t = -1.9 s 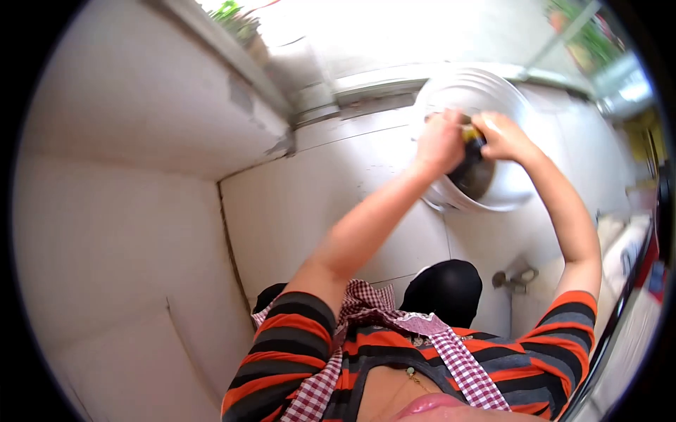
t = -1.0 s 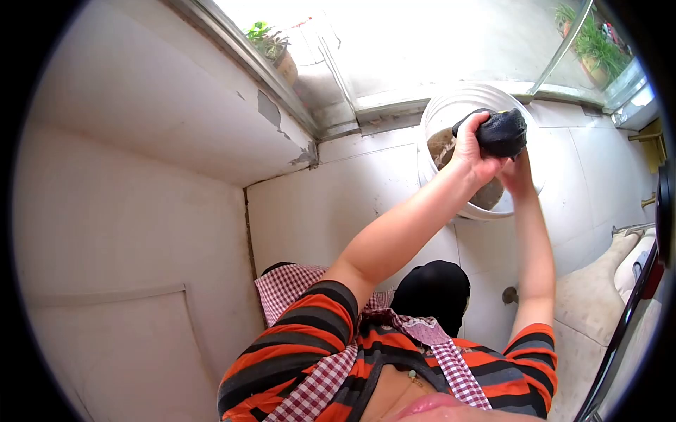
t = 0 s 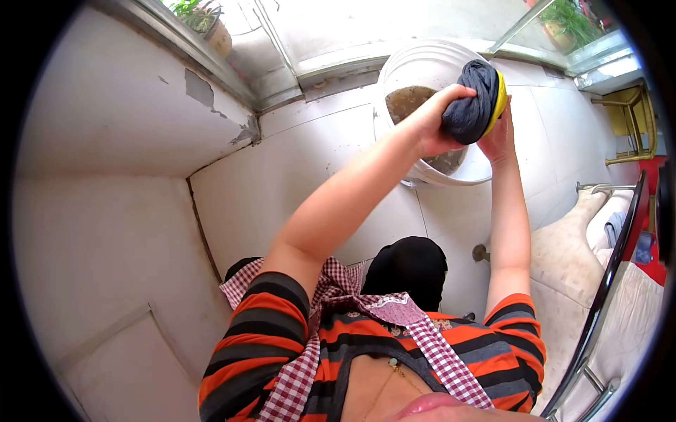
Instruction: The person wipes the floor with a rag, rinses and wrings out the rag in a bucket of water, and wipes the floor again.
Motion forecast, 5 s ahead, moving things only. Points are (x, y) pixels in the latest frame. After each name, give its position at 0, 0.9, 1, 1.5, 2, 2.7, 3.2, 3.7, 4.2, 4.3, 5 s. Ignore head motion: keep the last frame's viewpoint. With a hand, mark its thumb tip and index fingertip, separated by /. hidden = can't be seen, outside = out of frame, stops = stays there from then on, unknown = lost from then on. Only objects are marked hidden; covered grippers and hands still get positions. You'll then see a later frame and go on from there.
dark gray and yellow rag: (475, 102) (480, 106) (484, 105) (479, 75) (491, 115) (420, 56) (250, 186) (261, 182) (218, 182) (206, 181) (242, 207)
left hand: (471, 89)/(481, 104) (483, 140)/(461, 82) (477, 145)/(470, 80) (480, 78)/(435, 54) (490, 145)/(514, 142) (415, 70)/(399, 41) (217, 165)/(232, 166) (252, 181)/(264, 185) (176, 196)/(176, 192) (163, 204)/(164, 199) (237, 201)/(219, 201)
right hand: (515, 94)/(479, 80) (499, 83)/(488, 79) (494, 76)/(483, 74) (516, 65)/(501, 58) (487, 62)/(479, 66) (449, 31)/(424, 29) (256, 177)/(262, 169) (257, 170)/(260, 172) (246, 145)/(253, 136) (229, 147)/(236, 137) (294, 225)/(288, 210)

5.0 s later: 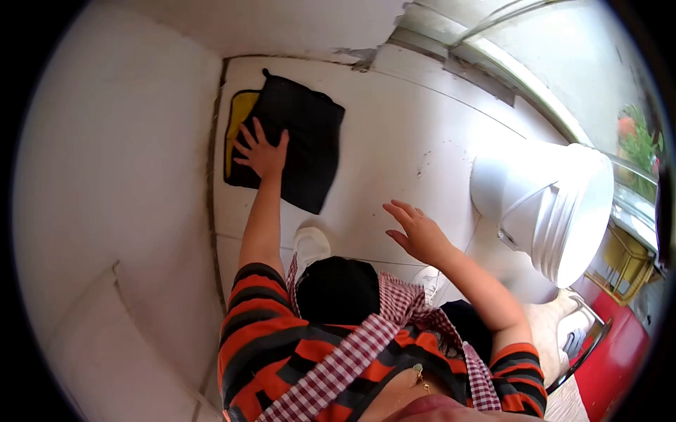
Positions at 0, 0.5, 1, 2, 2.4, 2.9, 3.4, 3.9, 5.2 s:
dark gray and yellow rag: (287, 141) (411, 124) (446, 110) (422, 122) (406, 80) (426, 159) (412, 183) (369, 202) (446, 162)
left hand: (285, 130)/(256, 118) (417, 118)/(420, 98) (460, 113)/(460, 85) (423, 120)/(434, 105) (416, 65)/(406, 45) (442, 166)/(456, 157) (417, 190)/(425, 164) (332, 202)/(326, 184) (354, 205)/(353, 155)
right hand: (391, 233)/(389, 206) (402, 236)/(403, 219) (413, 240)/(414, 228) (433, 217)/(433, 207) (414, 221)/(414, 211) (438, 212)/(439, 204) (420, 215)/(425, 206) (355, 220)/(368, 196) (448, 141)/(465, 135)

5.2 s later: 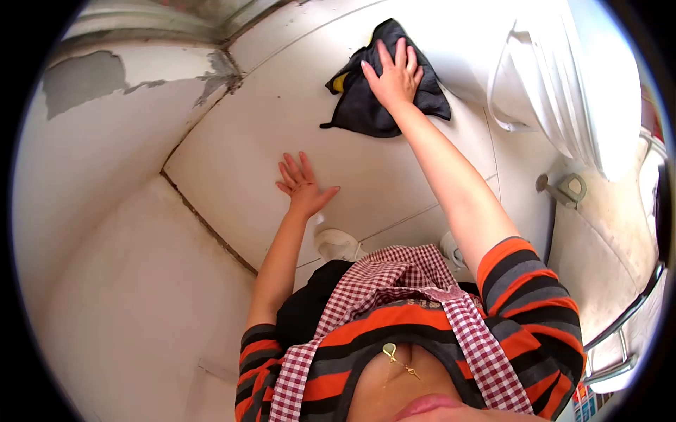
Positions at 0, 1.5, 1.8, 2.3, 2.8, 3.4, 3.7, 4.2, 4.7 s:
dark gray and yellow rag: (386, 87) (351, 20) (347, 13) (397, 15) (348, 27) (358, 44) (306, 48) (328, 99) (358, 64)
left hand: (338, 191)/(299, 154) (344, 201)/(311, 159) stops
right hand: (367, 65)/(380, 42) (334, 12)/outside (331, 4)/outside outside (323, 21)/(300, 6) (341, 41)/(306, 33) (270, 65)/(247, 50) (291, 115)/(270, 93) (325, 76)/(300, 59)

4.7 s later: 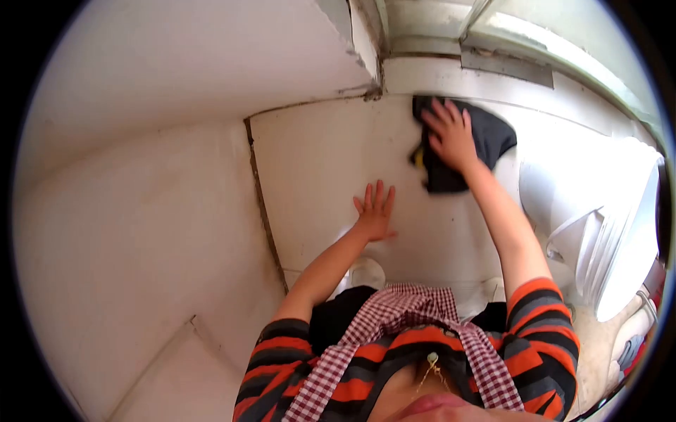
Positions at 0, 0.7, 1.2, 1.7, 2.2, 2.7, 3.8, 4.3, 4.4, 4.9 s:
dark gray and yellow rag: (462, 142) (420, 156) (417, 146) (482, 146) (426, 146) (432, 176) (351, 228) (395, 196) (424, 196) (412, 100)
left hand: (396, 236)/(390, 189) (381, 219)/(376, 190) (332, 194)/(314, 177) (349, 191)/(334, 173) (372, 196)/(339, 169) (398, 214)/(390, 184) (321, 240)/(319, 224) (418, 205)/(401, 168) (434, 209)/(439, 183) (433, 93)/(418, 71)
right hand: (434, 137)/(425, 114) (396, 175)/(386, 157) (392, 148)/(391, 142) (463, 134)/(479, 121) (415, 155)/(416, 125) (430, 182)/(427, 154) (427, 221)/(433, 198) (418, 254)/(420, 231) (425, 259)/(429, 237) (490, 345)/(502, 324)

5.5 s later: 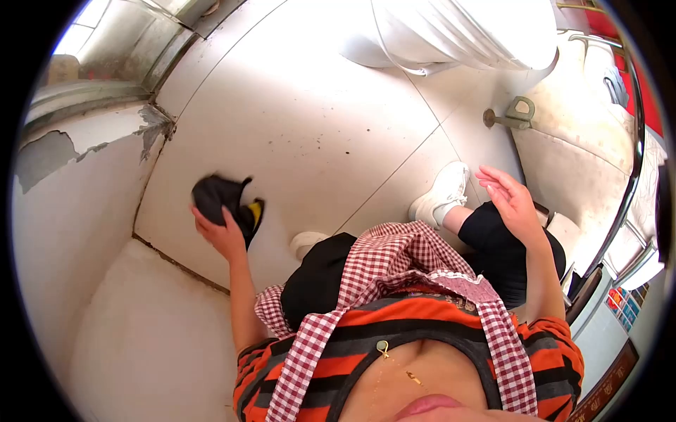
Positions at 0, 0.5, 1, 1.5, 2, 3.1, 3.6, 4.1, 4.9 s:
dark gray and yellow rag: (227, 208) (354, 110) (378, 197) (380, 130) (393, 115) (451, 120) (424, 97) (447, 122) (481, 230)
left hand: (225, 206)/(193, 206) (367, 119)/(391, 95) (386, 210)/(397, 211) (379, 152)/(402, 149) (397, 128)/(423, 124) (447, 127)/(426, 108) unknown
right hand: (490, 188)/(483, 168) (538, 212)/(534, 187) (580, 238)/(574, 221) (587, 240)/(581, 223) (588, 274)/(582, 251) (456, 160)/(457, 121) (427, 118)/(417, 108) (447, 139)/(441, 130) (480, 222)/(494, 225)

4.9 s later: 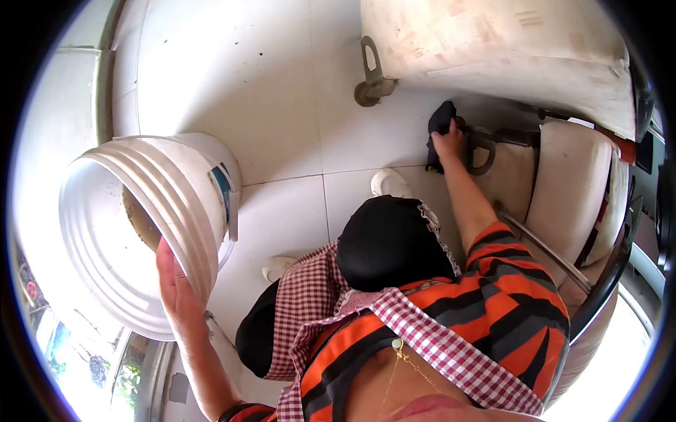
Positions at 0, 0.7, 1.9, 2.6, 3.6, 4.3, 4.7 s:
dark gray and yellow rag: (443, 135) (445, 151) (431, 138) (380, 140) (391, 151) (329, 132) (429, 154)
left hand: (172, 258)/(169, 232) (180, 248)/(181, 225) (228, 273)/(206, 241) (220, 270)/(196, 240) (210, 276)/(184, 251) (211, 278)/(191, 243) (212, 282)/(191, 243)
right hand: (434, 131)/(449, 118) (433, 139)/(453, 133) (431, 138)/(434, 114) (357, 141)/(375, 124) (393, 145)/(405, 138) (319, 139)/(323, 114) (423, 153)/(433, 131)

